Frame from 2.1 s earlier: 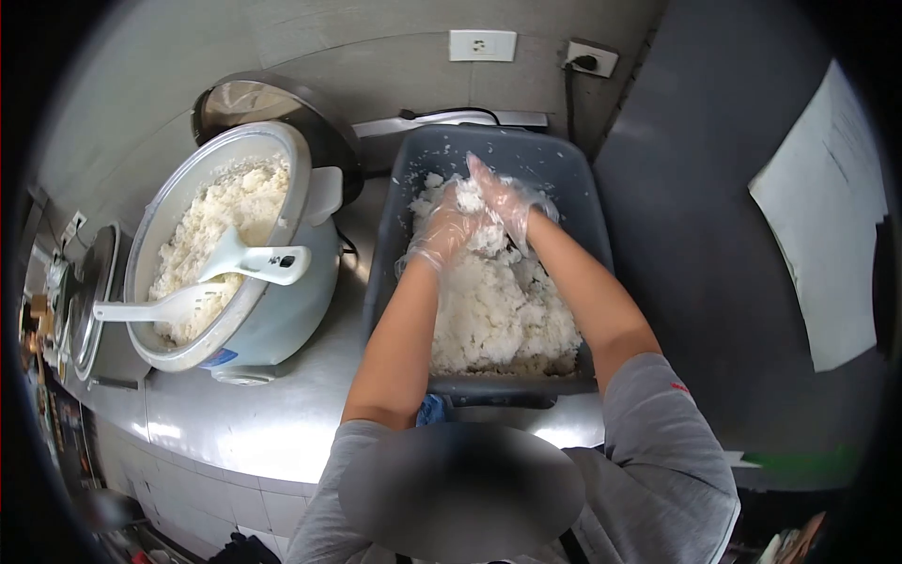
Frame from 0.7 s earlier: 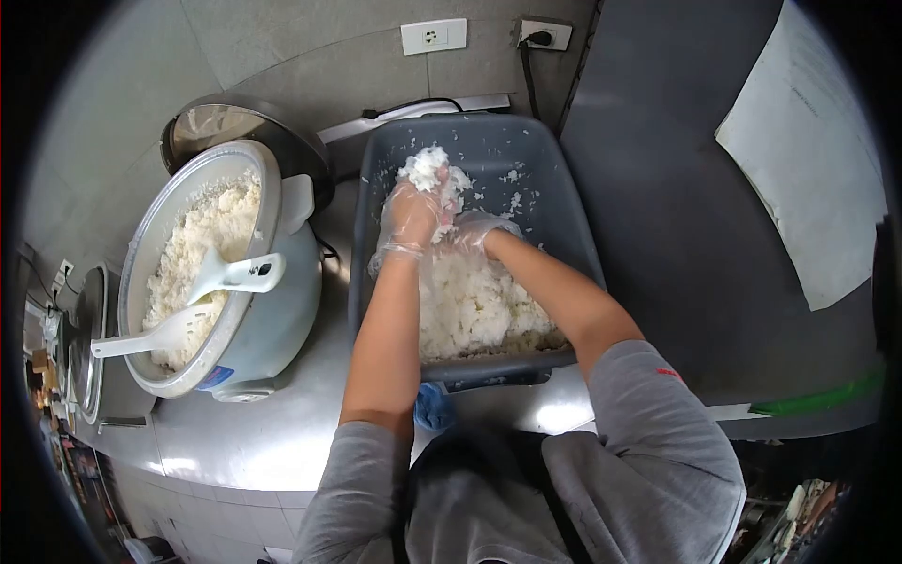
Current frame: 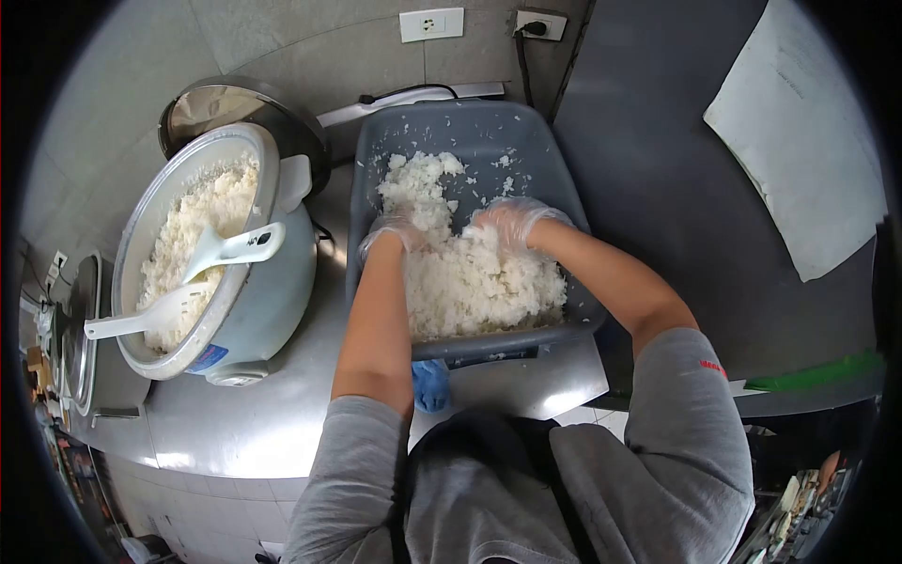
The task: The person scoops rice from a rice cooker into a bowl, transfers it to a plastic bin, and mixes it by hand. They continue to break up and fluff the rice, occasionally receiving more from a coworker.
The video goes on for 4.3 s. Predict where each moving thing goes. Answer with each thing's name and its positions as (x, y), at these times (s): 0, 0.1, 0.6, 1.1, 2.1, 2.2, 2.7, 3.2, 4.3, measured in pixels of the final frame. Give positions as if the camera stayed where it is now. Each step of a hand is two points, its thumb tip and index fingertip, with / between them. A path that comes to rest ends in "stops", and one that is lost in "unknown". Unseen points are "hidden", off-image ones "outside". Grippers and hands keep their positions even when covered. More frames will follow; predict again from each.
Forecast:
left hand: (431, 248)/(405, 211) (426, 250)/(405, 221) (451, 170)/(423, 172) (431, 173)/(423, 171) (448, 245)/(437, 224) (452, 238)/(441, 228) (464, 255)/(442, 205) (477, 203)/(461, 180) (466, 195)/(456, 168)
right hand: (500, 249)/(480, 229) (487, 223)/(481, 202) (460, 186)/(466, 155) (452, 205)/(472, 209) (468, 192)/(470, 167) (465, 178)/(472, 170) (486, 223)/(502, 230) (475, 194)/(489, 172) (483, 201)/(496, 180)

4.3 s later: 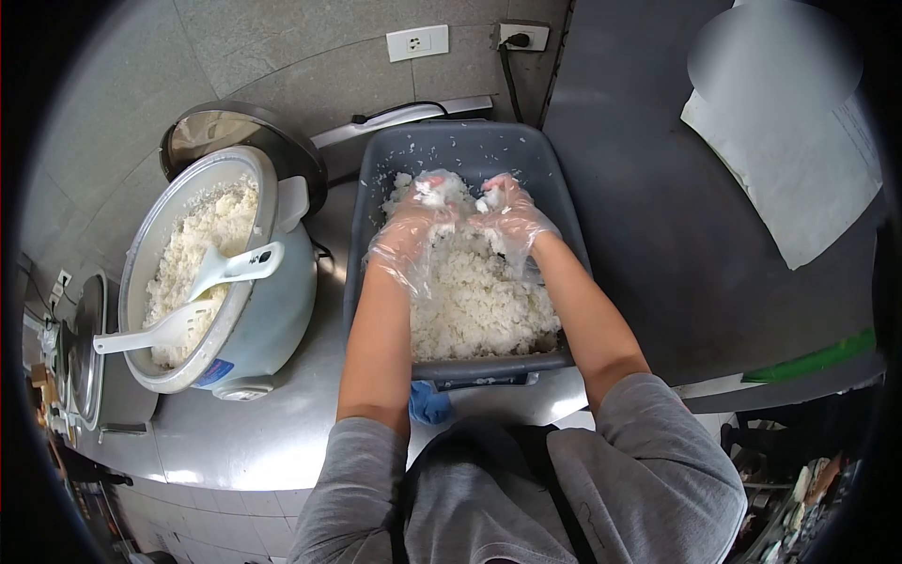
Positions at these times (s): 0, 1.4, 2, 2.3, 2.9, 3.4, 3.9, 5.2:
pile of cooked white rice: (475, 285) (470, 282) (470, 279) (470, 282) (466, 282) (471, 281) (470, 283) (460, 296)
left hand: (456, 210)/(447, 183) (445, 194)/(432, 180) (451, 195)/(434, 188) (434, 197)/(426, 196) (451, 223)/(424, 212) (446, 205)/(437, 193) (411, 180)/(417, 192) (426, 222)/(399, 211)
right hand: (474, 215)/(486, 193) (446, 211)/(449, 191) (462, 211)/(460, 177) (463, 191)/(467, 196) (457, 225)/(467, 228) (455, 199)/(466, 187) (461, 199)/(462, 180) (386, 262)/(387, 249)

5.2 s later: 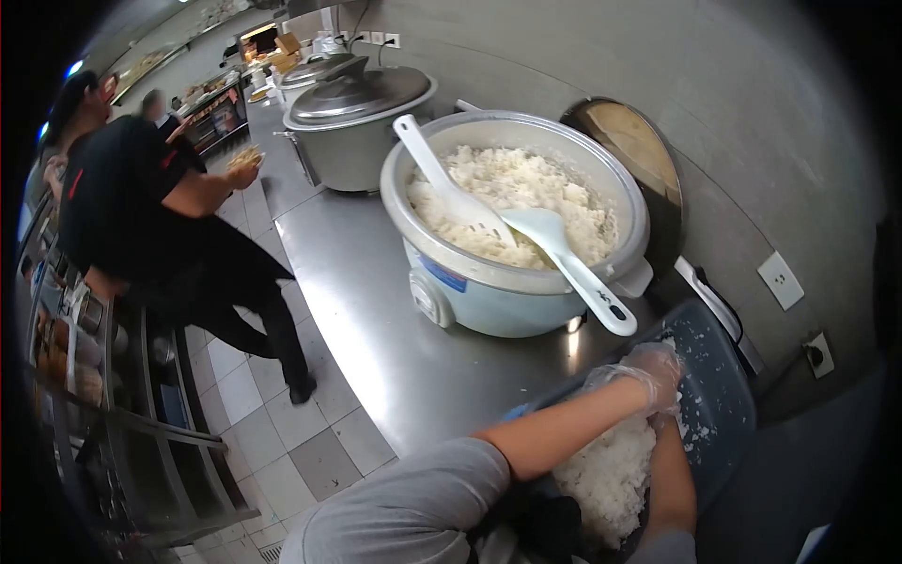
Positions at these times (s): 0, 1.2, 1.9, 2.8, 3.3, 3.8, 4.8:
pile of cooked white rice: (615, 465) (628, 478) (619, 473) (627, 468) (623, 470) (619, 460) (617, 472)
left hand: (671, 409)/(666, 378) (713, 416)/(720, 413) (677, 409)/(673, 395) (700, 414)/(688, 415) (681, 402)/(679, 379) (687, 399)/(676, 367) (649, 425)/(667, 384)
right hand: (616, 388)/(618, 375) (709, 399)/(716, 404) (701, 422)/(679, 437) (704, 427)/(705, 442) (701, 437)/(702, 433) (660, 417)/(665, 410) (674, 448)/(681, 456)

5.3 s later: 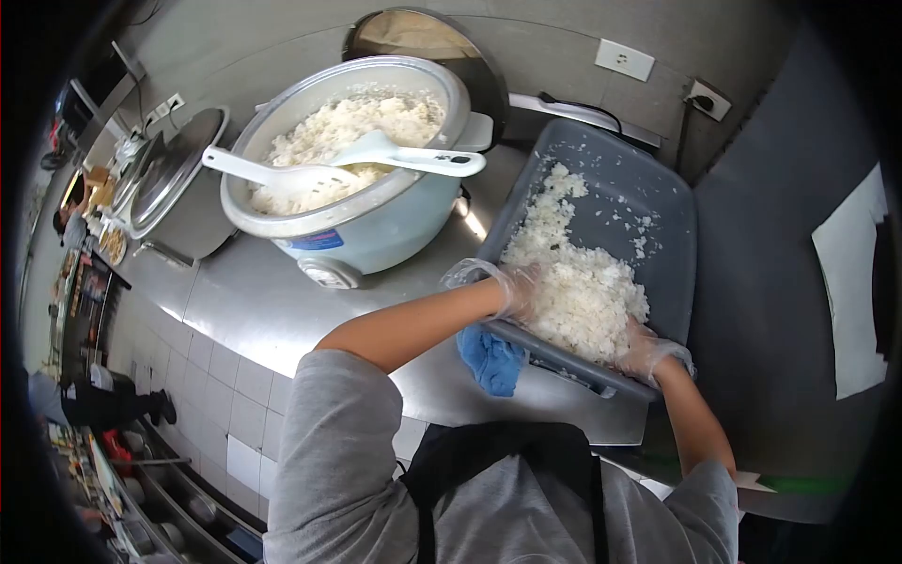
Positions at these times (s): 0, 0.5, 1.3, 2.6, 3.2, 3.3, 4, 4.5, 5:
pile of cooked white rice: (576, 286) (586, 297) (584, 293) (579, 280) (583, 294) (584, 300) (589, 301) stops
left hand: (531, 325)/(546, 283) (603, 284)/(597, 240) (587, 227)/(579, 200) (577, 292)/(573, 283) (578, 280)/(568, 227) (575, 283)/(562, 216) (600, 262)/(591, 216) (623, 229)/(591, 233) (600, 323)/(610, 261)
right hand: (609, 370)/(630, 319) (597, 281)/(604, 233) (623, 225)/(625, 230) (591, 216)/(598, 210) (543, 196)/(540, 201) (540, 201)/(538, 204) (601, 232)/(604, 231) (625, 248)/(639, 225) (599, 328)/(609, 276)

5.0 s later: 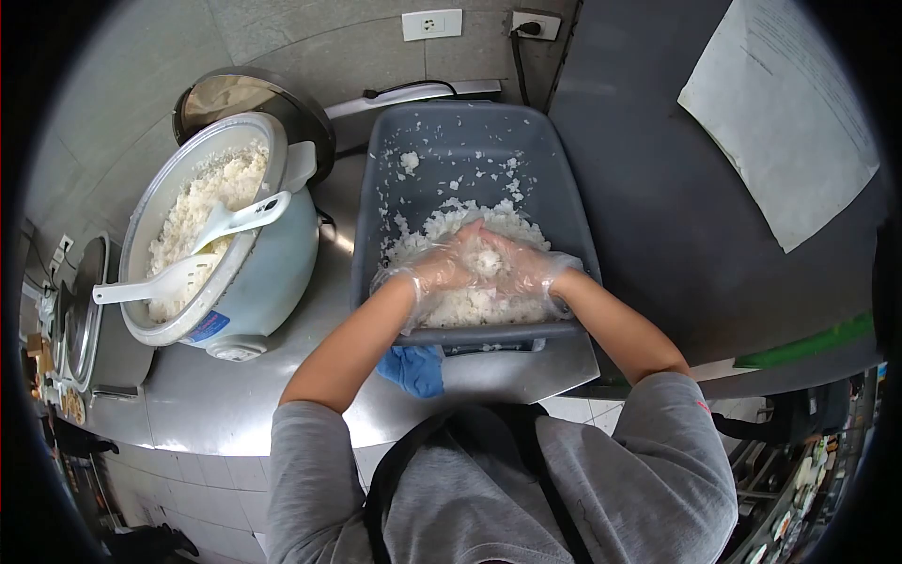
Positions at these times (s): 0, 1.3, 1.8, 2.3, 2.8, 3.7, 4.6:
left hand: (487, 285)/(475, 222) (470, 268)/(460, 219) (438, 207)/(417, 201) (466, 307)/(467, 253) (466, 249)/(446, 242) (450, 273)/(439, 237) (468, 277)/(452, 247)
right hand: (493, 290)/(482, 236) (499, 274)/(484, 227) (479, 215)/(495, 208) (486, 266)/(479, 240) (474, 183)/(494, 187) (468, 309)/(452, 282) (450, 175)/(471, 194)

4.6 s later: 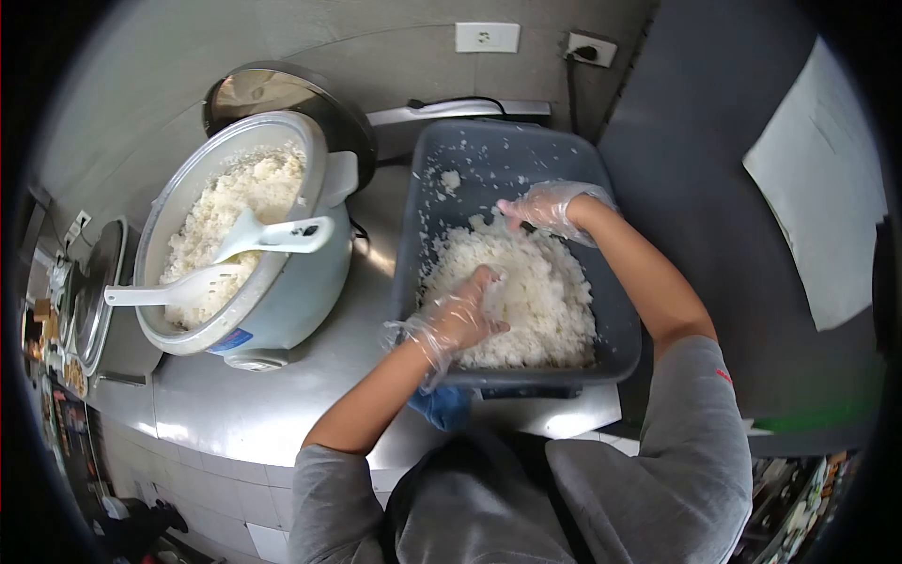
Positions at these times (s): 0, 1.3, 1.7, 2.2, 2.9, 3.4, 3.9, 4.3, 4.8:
pile of cooked white rice: (510, 296) (533, 315) (536, 320) (530, 310) (524, 310) (517, 305) (520, 296) (518, 305) (505, 298)
left hand: (512, 319)/(497, 285) (501, 259)/(506, 224) (525, 249)/(502, 241) (527, 320)/(510, 259) (496, 261)/(475, 238) (525, 282)/(489, 228) (513, 237)/(490, 233) (498, 245)/(479, 233) (487, 289)/(482, 237)
right hand: (502, 208)/(519, 228) (515, 250)/(514, 244) (558, 212)/(552, 237) (532, 321)/(518, 264) (542, 222)/(544, 248) (533, 238)/(519, 239) (533, 197)/(523, 210) (524, 231)/(541, 210) (520, 363)/(493, 320)

